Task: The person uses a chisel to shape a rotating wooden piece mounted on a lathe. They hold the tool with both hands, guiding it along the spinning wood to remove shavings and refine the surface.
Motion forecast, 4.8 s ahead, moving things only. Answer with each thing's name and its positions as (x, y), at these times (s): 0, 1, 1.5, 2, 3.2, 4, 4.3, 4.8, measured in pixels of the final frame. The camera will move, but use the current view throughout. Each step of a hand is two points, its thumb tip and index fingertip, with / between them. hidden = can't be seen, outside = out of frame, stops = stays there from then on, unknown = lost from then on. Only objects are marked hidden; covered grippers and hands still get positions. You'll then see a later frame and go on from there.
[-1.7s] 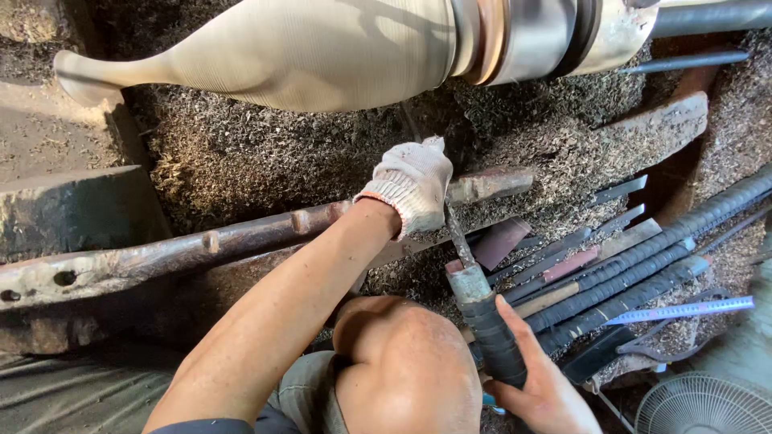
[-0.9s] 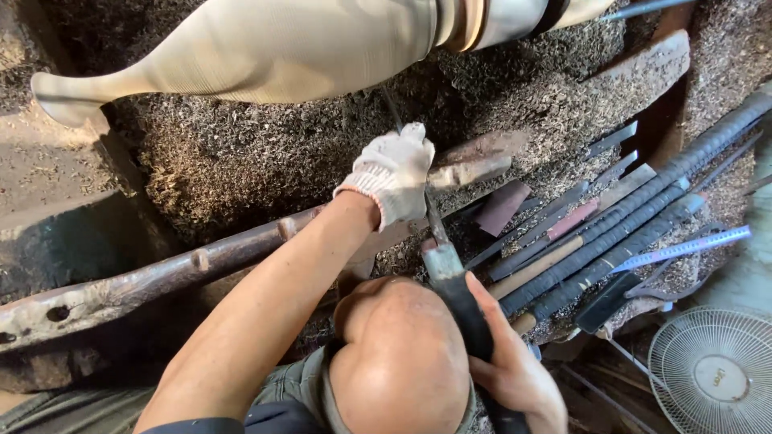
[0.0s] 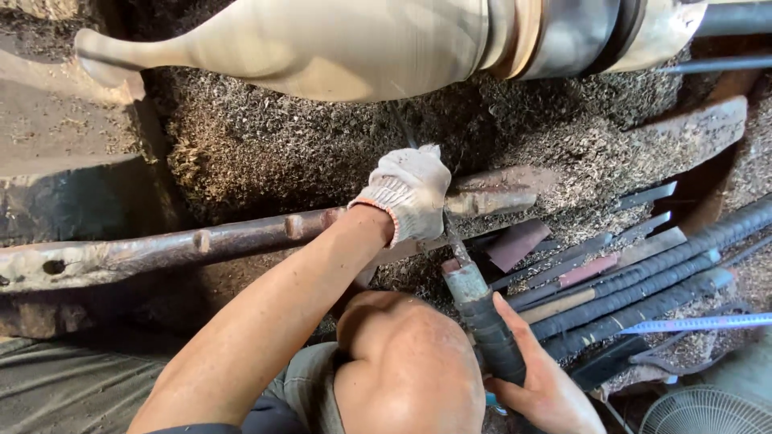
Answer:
long chisel with pointed flat blade and black-wrapped handle: (475, 306) (447, 303) hidden hidden (497, 301) (478, 304) (463, 310) (447, 309)
left hand: (422, 214)/(422, 172) (465, 251)/(468, 216) (367, 85)/(401, 11) (357, 136)/outside (435, 211)/(427, 179) (435, 206)/(439, 172) (434, 215)/(442, 167) (427, 217)/(460, 168)

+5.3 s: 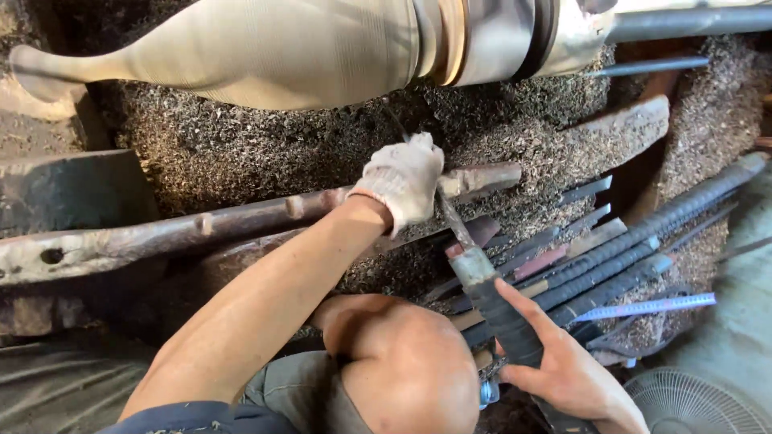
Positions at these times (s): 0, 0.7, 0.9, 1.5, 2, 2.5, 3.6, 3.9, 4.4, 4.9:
long chisel with pointed flat blade and black-wrapped handle: (482, 287) (486, 281) (482, 281) (482, 282) (489, 278) (478, 283) (494, 268) (490, 271) (475, 277) (465, 280)
left hand: (422, 183)/(430, 161) (431, 188)/(425, 171) (432, 188)/(428, 171) (429, 191)/(427, 171) (429, 185)/(428, 175) (428, 190)/(427, 180) (419, 184)/(417, 175) (421, 183)/(420, 174) (420, 189)/(418, 177) (427, 190)/(424, 170)
right hand: (502, 378)/(501, 282) (505, 365)/(492, 290) (496, 367)/(489, 296) (496, 367)/(487, 298) (514, 362)/(497, 295) (490, 367)/(484, 303) (527, 346)/(505, 284) (520, 353)/(501, 291) (489, 358)/(480, 298) (469, 363)/(467, 299)

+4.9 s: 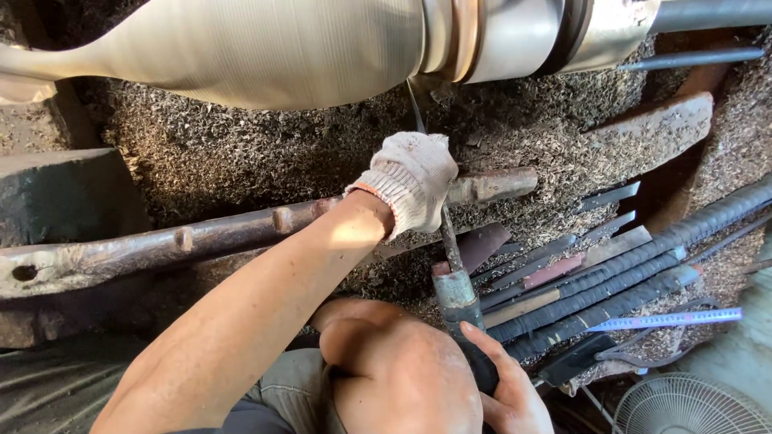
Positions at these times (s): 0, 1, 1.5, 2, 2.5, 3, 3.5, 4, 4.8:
long chisel with pointed flat blade and black-wrapped handle: (461, 311) (471, 309) (461, 312) (457, 314) (464, 311) (476, 312) (453, 316) (413, 319) (450, 304)
left hand: (427, 211)/(426, 188) (426, 205)/(425, 186) (428, 213)/(425, 186) (427, 216)/(425, 180) (429, 217)/(427, 189) (416, 214)/(415, 199) (425, 169)/(414, 168) (422, 200)/(404, 184) (382, 210)/(378, 187)
right hand: (456, 398)/(461, 326) (480, 393)/(475, 327) (454, 397)/(459, 330) (449, 396)/(457, 331) (460, 395)/(463, 325) (496, 391)/(490, 328) (455, 404)/(452, 330) (398, 400)/(413, 332) (481, 393)/(468, 324)

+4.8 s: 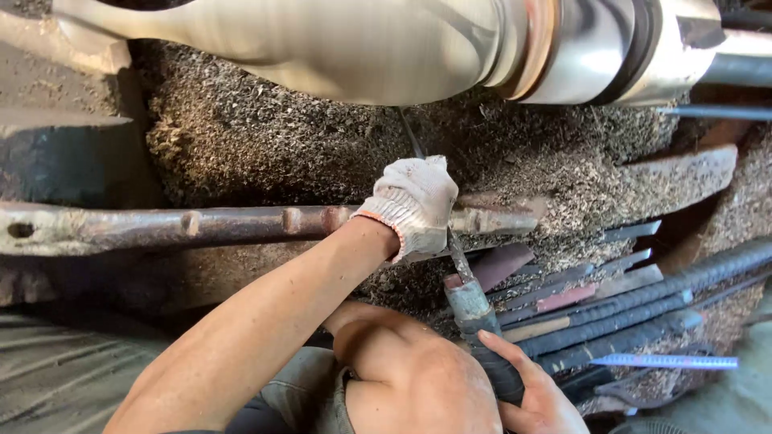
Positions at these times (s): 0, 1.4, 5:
long chisel with pointed flat blade and black-wrapped handle: (475, 319) (434, 327) (503, 270)
left hand: (427, 219)/(425, 197) (425, 229)/(468, 190) (466, 221)/(475, 176)
right hand: (492, 412)/(484, 342) (407, 407)/(436, 340) unknown

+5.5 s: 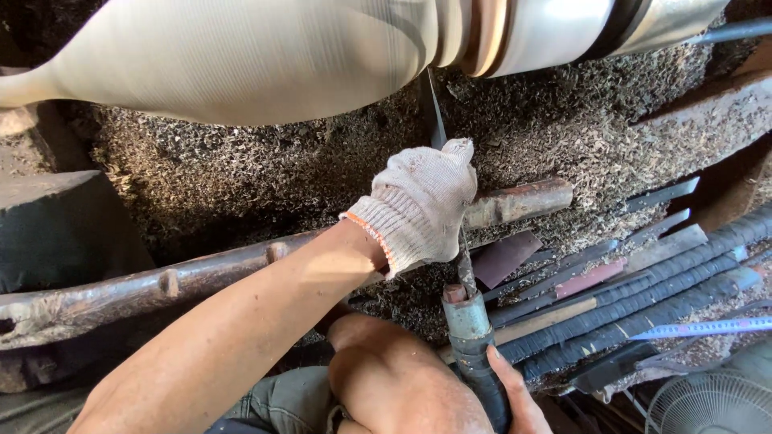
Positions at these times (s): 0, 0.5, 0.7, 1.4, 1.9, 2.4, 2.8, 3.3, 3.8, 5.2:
long chisel with pointed flat blade and black-wrapped handle: (472, 338) (470, 339) (466, 340) (654, 398) (592, 311) (673, 319) stops
long chisel with narrow blade and yellow-flecked black handle: (675, 305) (675, 305) (675, 305) (675, 305) (675, 305) (675, 305) outside outside outside (548, 317)
left hand: (448, 229)/(452, 170) (450, 238)/(456, 173) (449, 225)/(462, 186) (388, 69)/outside (288, 147)/outside (128, 183)/(37, 81) (41, 128)/(50, 72) (11, 132)/(26, 78) (333, 395)/(341, 306) (470, 221)/(482, 189)

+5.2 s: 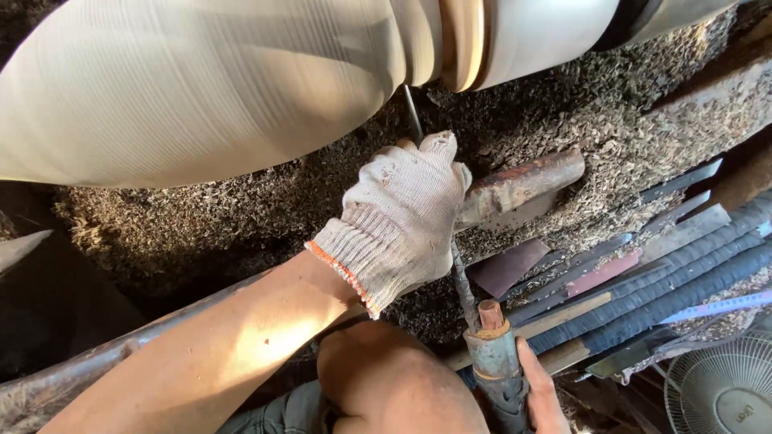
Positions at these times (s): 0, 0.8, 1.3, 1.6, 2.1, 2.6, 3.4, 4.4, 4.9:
left hand: (430, 226)/(442, 188) (439, 205)/(435, 174) (433, 211)/(437, 184) (426, 231)/(435, 194) (426, 233)/(435, 196) (438, 228)/(433, 173) (429, 228)/(437, 186) (424, 233)/(433, 202) (423, 238)/(442, 192)

